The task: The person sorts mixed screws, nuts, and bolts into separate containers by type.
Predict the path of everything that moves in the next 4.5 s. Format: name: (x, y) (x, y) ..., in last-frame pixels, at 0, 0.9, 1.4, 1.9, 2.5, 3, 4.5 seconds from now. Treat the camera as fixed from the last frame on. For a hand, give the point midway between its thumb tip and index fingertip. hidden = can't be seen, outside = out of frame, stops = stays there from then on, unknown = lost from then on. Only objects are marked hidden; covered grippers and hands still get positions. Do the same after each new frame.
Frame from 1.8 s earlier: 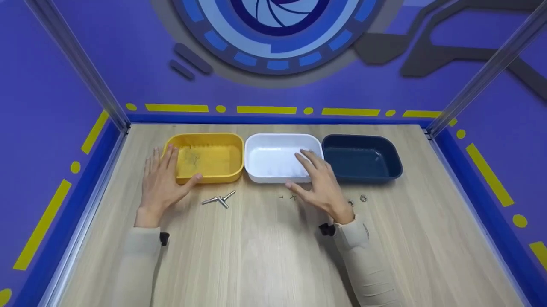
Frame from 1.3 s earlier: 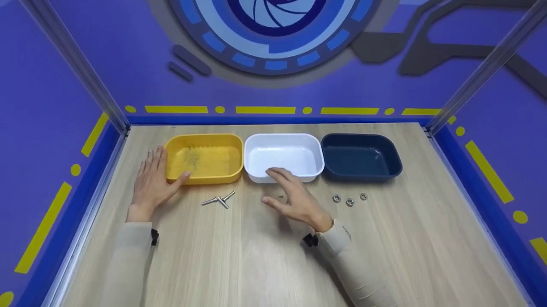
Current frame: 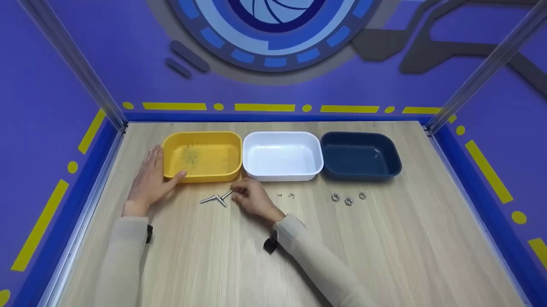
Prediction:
silver bolt: (227, 194) (229, 196) (226, 196) (227, 195) (220, 185) (217, 165) hidden
right hand: (235, 195) (235, 199) (233, 199) (233, 198) (227, 189) (224, 168) (212, 141)

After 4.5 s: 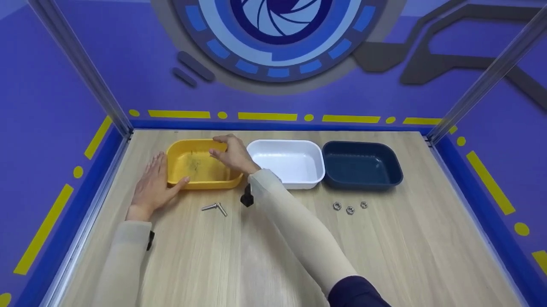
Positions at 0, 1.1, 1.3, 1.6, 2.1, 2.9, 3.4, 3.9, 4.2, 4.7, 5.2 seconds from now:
right hand: (215, 148) (222, 161) (221, 164) (221, 172) (224, 190) (226, 214) (226, 217) (229, 211) (230, 206) (230, 206) (227, 202)

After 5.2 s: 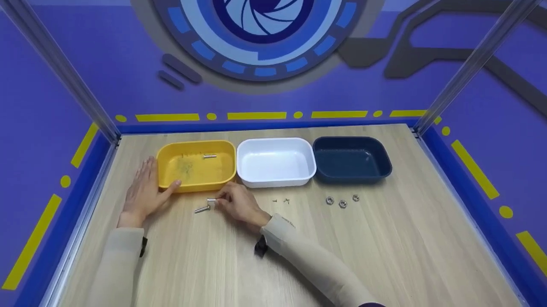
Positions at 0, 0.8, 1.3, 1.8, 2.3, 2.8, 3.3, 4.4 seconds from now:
silver bolt: (214, 200) (202, 182) (201, 165) (200, 157) (202, 153) (200, 160) stops
right hand: (220, 203) (209, 186) (208, 170) (207, 160) (209, 158) (210, 157) (211, 159) (204, 185)

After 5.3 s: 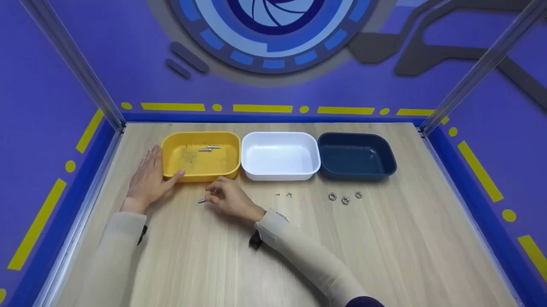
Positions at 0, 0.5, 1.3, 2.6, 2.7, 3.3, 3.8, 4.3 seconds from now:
silver bolt: (204, 200) (205, 200) (205, 201) (203, 196) (202, 196) (199, 185) (201, 172) (202, 161)
right hand: (210, 198) (212, 203) (211, 204) (210, 200) (209, 199) (208, 188) (209, 175) (210, 165)

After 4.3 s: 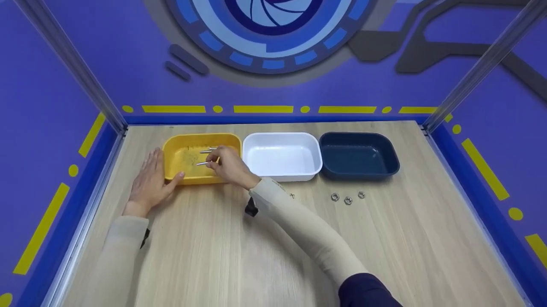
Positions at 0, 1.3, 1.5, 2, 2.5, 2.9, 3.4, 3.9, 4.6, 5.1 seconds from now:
silver bolt: (203, 164) (206, 149) (206, 148) (209, 157) stops
right hand: (211, 167) (214, 153) (213, 152) (215, 151) (218, 153) (220, 156) (233, 159) (257, 163) (284, 177) (291, 189)

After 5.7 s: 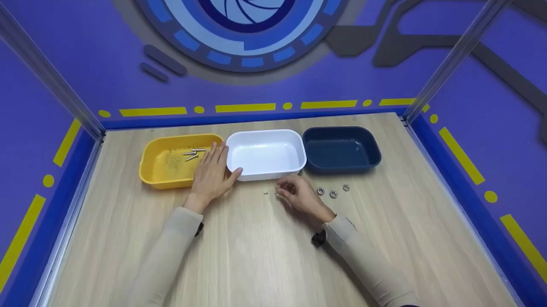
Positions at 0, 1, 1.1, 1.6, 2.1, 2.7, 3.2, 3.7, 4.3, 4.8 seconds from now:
small dark screw: hidden (278, 193) (278, 193) (279, 192) (278, 193) (273, 188) (267, 174) (263, 162) (260, 145) (260, 138)
right hand: (281, 192) (282, 196) (281, 196) (283, 198) (283, 198) (278, 191) (271, 177) (268, 164) (264, 148) (263, 142)

